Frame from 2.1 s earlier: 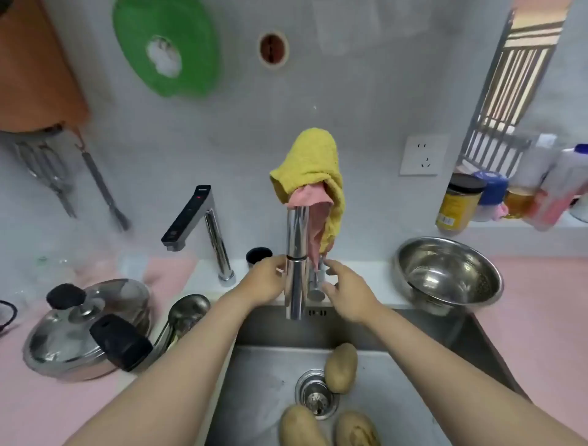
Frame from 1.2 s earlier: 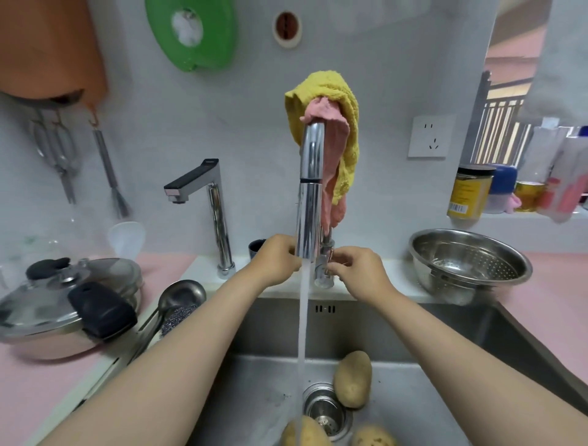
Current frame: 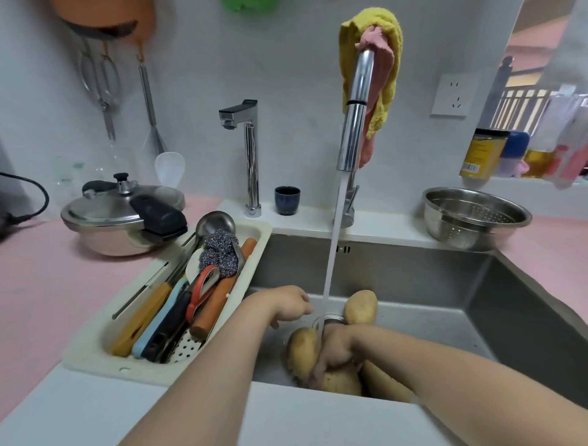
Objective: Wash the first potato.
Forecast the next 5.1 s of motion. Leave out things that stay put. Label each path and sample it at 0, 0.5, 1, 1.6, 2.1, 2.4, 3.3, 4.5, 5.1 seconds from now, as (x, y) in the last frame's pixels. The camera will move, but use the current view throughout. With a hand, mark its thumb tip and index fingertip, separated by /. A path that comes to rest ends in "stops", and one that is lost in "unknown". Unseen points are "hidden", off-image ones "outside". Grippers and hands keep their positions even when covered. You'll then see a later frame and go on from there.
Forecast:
large smooth yellow potato: (317, 364) (314, 310) (315, 317) (316, 309) (316, 306) (320, 308) (326, 280) (320, 269) (327, 271)
left hand: (312, 305)/(308, 297) (323, 261)/(319, 262) (340, 274)/(326, 273) (336, 268)/(321, 260) (336, 265)/(320, 256) (340, 266)/(325, 258) (336, 268)/(337, 257) (307, 243)/(317, 256) (319, 230)/(326, 233)
right hand: (309, 385)/(323, 358) (311, 261)/(314, 270) (334, 275)/(323, 285) (351, 192)/(345, 203) (356, 192)/(349, 202) (352, 194)/(355, 187) (355, 244)/(339, 248) (314, 283)/(348, 235) (346, 243)/(337, 255)

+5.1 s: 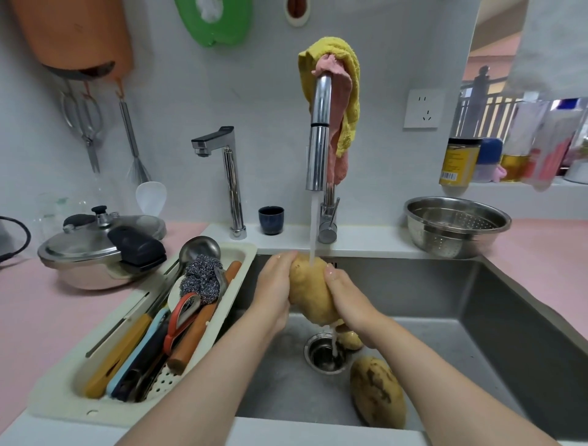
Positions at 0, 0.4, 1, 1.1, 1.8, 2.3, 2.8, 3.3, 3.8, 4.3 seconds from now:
large smooth yellow potato: (312, 290) (320, 282) (316, 290) (315, 287) (312, 294) (315, 294) (306, 287) (309, 280) (305, 280) (303, 283)
left hand: (296, 249)/(305, 252) (308, 260)/(320, 253) (305, 246)/(311, 240) (314, 251)/(309, 240) (302, 242)/(309, 241) (306, 252)/(300, 240) (294, 258)/(280, 242) (308, 266)/(294, 243) (286, 253)/(290, 255) (285, 245)/(289, 256)
right hand: (324, 261)/(319, 273) (304, 312)/(313, 298) (298, 276)/(317, 269) (296, 282)/(320, 269) (301, 274)/(312, 259) (331, 265)/(314, 270) (313, 256)/(303, 266) (323, 255)/(308, 269) (296, 273)/(302, 263) (320, 246)/(317, 259)

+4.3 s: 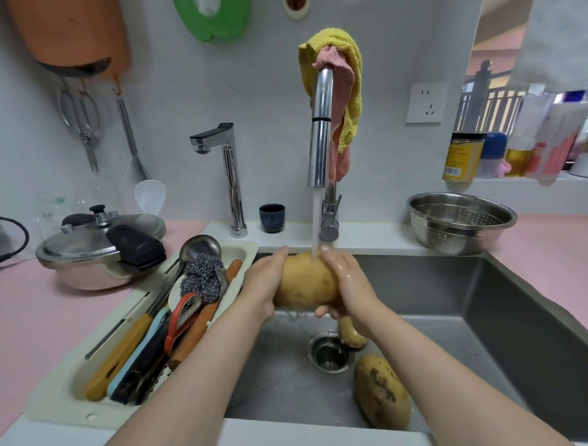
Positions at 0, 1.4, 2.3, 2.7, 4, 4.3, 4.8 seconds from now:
large smooth yellow potato: (305, 281) (309, 273) (300, 294) (302, 290) (309, 281) (319, 280) (312, 286)
left hand: (286, 243)/(291, 254) (309, 257)/(296, 237) (318, 299)/(304, 282) (317, 284)/(302, 278) (317, 264)/(304, 254) (307, 258)/(312, 251) (293, 253)/(305, 251)
right hand: (322, 243)/(320, 257) (312, 308)/(319, 246) (326, 247)/(311, 246) (310, 261)/(319, 244) (304, 305)/(315, 255) (314, 308)/(320, 255) (309, 313)/(309, 270)

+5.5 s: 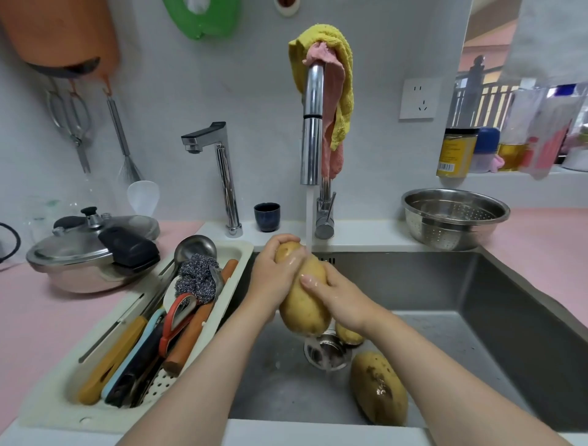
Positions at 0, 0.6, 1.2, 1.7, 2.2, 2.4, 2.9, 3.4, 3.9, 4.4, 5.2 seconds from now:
large smooth yellow potato: (303, 291) (315, 290) (321, 294) (316, 294) (309, 280) (307, 283) (309, 286) (291, 272) (308, 284) (314, 305) (308, 302)
left hand: (302, 246)/(300, 237) (294, 242)/(308, 233) (308, 241)/(319, 242) (302, 236)/(312, 242) (294, 251)/(298, 248) (305, 258)/(299, 255) (310, 259)/(316, 249) (276, 242)/(282, 241) (294, 236)/(307, 234) (308, 244)/(308, 239) (303, 238)/(305, 247)
right hand: (298, 275)/(303, 264) (313, 270)/(312, 263) (321, 261)/(316, 260) (320, 257)/(309, 262) (304, 272)/(314, 254) (309, 258)/(304, 260) (304, 264)/(298, 265) (292, 295)/(287, 255) (306, 261)/(310, 238) (318, 256)/(305, 256) (304, 256)/(295, 254)

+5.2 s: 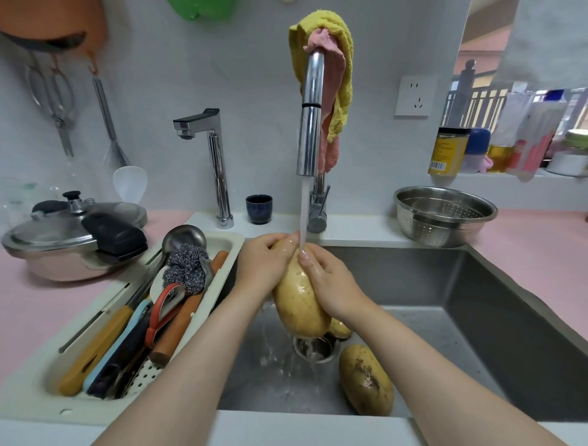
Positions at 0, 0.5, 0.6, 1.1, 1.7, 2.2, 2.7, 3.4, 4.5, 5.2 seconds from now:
large smooth yellow potato: (300, 294) (305, 284) (307, 284) (300, 270) (284, 281) (299, 271) (308, 263) (296, 271) stops
left hand: (297, 230)/(299, 239) (293, 230)/(287, 229) (293, 236)/(288, 229) (322, 272)/(294, 240) (310, 297)/(291, 258) (310, 288)/(300, 257) (320, 286)/(301, 252) (302, 293)/(291, 256) (295, 297)/(286, 252) (302, 275)/(289, 245)
right hand: (297, 248)/(289, 246) (313, 242)/(302, 238) (315, 242)/(305, 238) (307, 239)/(310, 228) (289, 257)/(290, 242) (283, 251)/(305, 242) (292, 243)/(303, 237) (298, 260)/(294, 243) (298, 272)/(293, 249) (312, 246)/(303, 252)

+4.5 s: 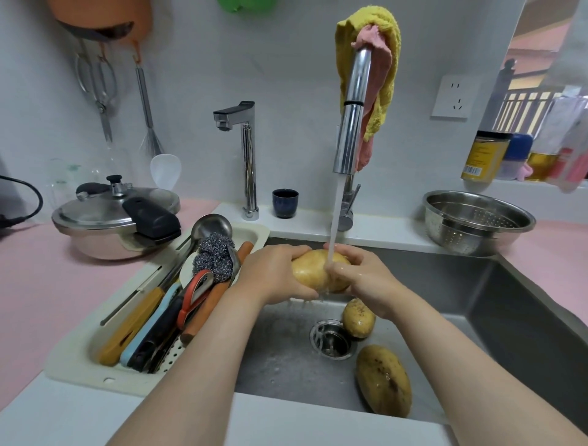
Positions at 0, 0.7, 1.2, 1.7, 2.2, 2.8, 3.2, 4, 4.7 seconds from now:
large smooth yellow potato: (319, 271) (323, 271) (320, 276) (325, 278) (338, 278) (340, 277) (324, 279) (327, 271) (342, 274)
left hand: (320, 292)/(313, 248) (329, 272)/(317, 241) (300, 239)/(307, 248) (303, 238)/(302, 237) (339, 244)/(320, 227) (325, 239)/(322, 224) (310, 229)/(311, 228) (325, 231)/(326, 226) (347, 281)/(348, 237)
right hand: (325, 269)/(320, 246) (340, 244)/(330, 249) (324, 255)/(326, 256) (327, 258)/(318, 255) (352, 255)/(339, 255) (345, 260)/(327, 268) (336, 251)/(322, 266) (337, 243)/(343, 221) (381, 251)/(367, 259)

